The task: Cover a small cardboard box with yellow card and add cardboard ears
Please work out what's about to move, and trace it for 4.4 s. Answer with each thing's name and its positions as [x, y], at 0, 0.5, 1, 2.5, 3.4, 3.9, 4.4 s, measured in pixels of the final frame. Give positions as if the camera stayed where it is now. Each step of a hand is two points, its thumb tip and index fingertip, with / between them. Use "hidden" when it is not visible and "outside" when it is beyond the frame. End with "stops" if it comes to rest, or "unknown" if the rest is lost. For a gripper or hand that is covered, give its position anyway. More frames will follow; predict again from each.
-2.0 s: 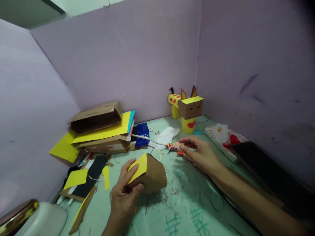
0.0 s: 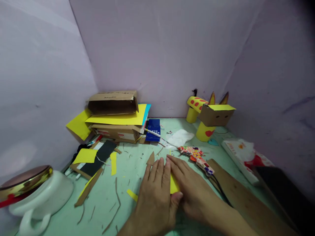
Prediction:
small cardboard box: [170, 193] [170, 195] [177, 189] [172, 188] stops
yellow card rectangle: [173, 185] [172, 182] [174, 177] [166, 165] [172, 180] stops
patterned glue gun: [196, 157] [196, 157] [196, 157] [238, 134] [231, 141] [243, 154] [222, 163]
white tissue: [180, 138] [180, 138] [180, 138] [198, 131] [201, 172] [162, 118] [153, 136]
left hand: [179, 195]/[173, 163] [172, 195]/[169, 166] [169, 188]/[170, 165] [161, 174]/[162, 159] [160, 141]/[155, 147] [152, 124]/[148, 121] [159, 192]/[168, 189]
right hand: [178, 196]/[164, 163] [176, 196]/[167, 163] [187, 195]/[180, 153] [226, 152]/[230, 144] [242, 154]/[229, 166] [250, 170]/[237, 176] [226, 178]/[211, 176]

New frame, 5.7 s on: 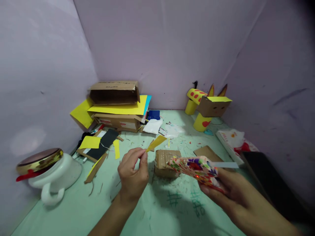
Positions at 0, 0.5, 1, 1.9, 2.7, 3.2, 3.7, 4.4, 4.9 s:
yellow card rectangle: [156, 143] [156, 144] [154, 144] [162, 148] [173, 150] [171, 156] [170, 159] stops
patterned glue gun: [196, 168] [207, 169] [197, 154] [188, 140] stops
left hand: [145, 154]/[148, 153] [144, 155]/[146, 153] [143, 156]/[145, 154] [150, 157]/[156, 156] [151, 154]/[156, 156] [159, 157]/[157, 164] [161, 160]/[158, 167] [159, 160]/[154, 169] [159, 160]/[154, 169]
right hand: [200, 186]/[198, 182] [211, 183]/[212, 187] unknown

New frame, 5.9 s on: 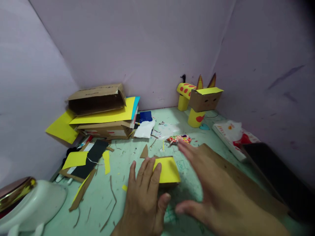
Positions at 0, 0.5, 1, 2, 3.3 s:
small cardboard box: [167, 185] [167, 185] [162, 181] stops
yellow card rectangle: [166, 170] [162, 171] [158, 164] [161, 166] [163, 184]
left hand: [164, 193]/[162, 166] [156, 180]/[154, 156] [151, 180]/[140, 153] [168, 185]/[143, 155] [144, 169]/[146, 172]
right hand: [178, 191]/[179, 148] [161, 185]/[159, 153] [162, 189]/[163, 153] [171, 191]/[163, 156] [164, 199]/[164, 166]

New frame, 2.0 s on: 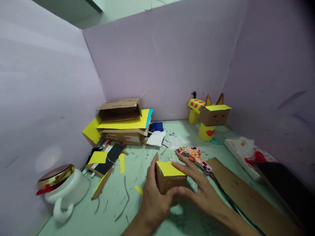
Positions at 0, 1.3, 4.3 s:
small cardboard box: [170, 182] [170, 181] [170, 191]
yellow card rectangle: [170, 169] [171, 186] [167, 201]
yellow card offcut: [98, 157] [98, 157] [119, 154]
left hand: [176, 187]/[155, 159] [156, 169]/[157, 173] [122, 155]/[117, 158]
right hand: [178, 190]/[173, 161] [172, 199]/[173, 170] outside/[166, 183]

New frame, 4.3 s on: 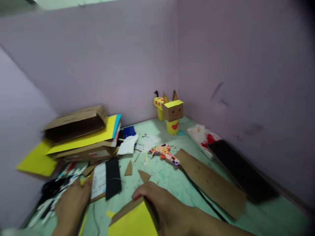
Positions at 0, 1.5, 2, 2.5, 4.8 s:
white tissue: [128, 145] [128, 145] [128, 145] [128, 145] [136, 141]
long open cardboard box: [75, 125] [75, 113] [82, 125] stops
yellow card offcut: [84, 180] [79, 191] stops
left hand: [87, 180]/[83, 186] [78, 119]/[82, 122] [83, 149]/[90, 150] unknown

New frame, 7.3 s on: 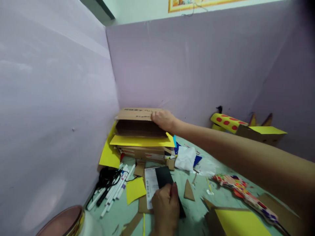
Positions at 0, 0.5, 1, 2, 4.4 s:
long open cardboard box: [141, 123] [167, 129] [199, 138] [203, 139] [203, 139]
large yellow card sheet: [143, 140] [143, 140] [145, 132] [144, 129] [145, 126]
blue card sheet: [175, 141] [175, 141] [175, 141] [158, 137] [171, 126]
left hand: [173, 183]/[176, 199] [155, 169]/[156, 165] [134, 139]/[133, 132] [133, 140]/[133, 135] [133, 128]/[130, 129]

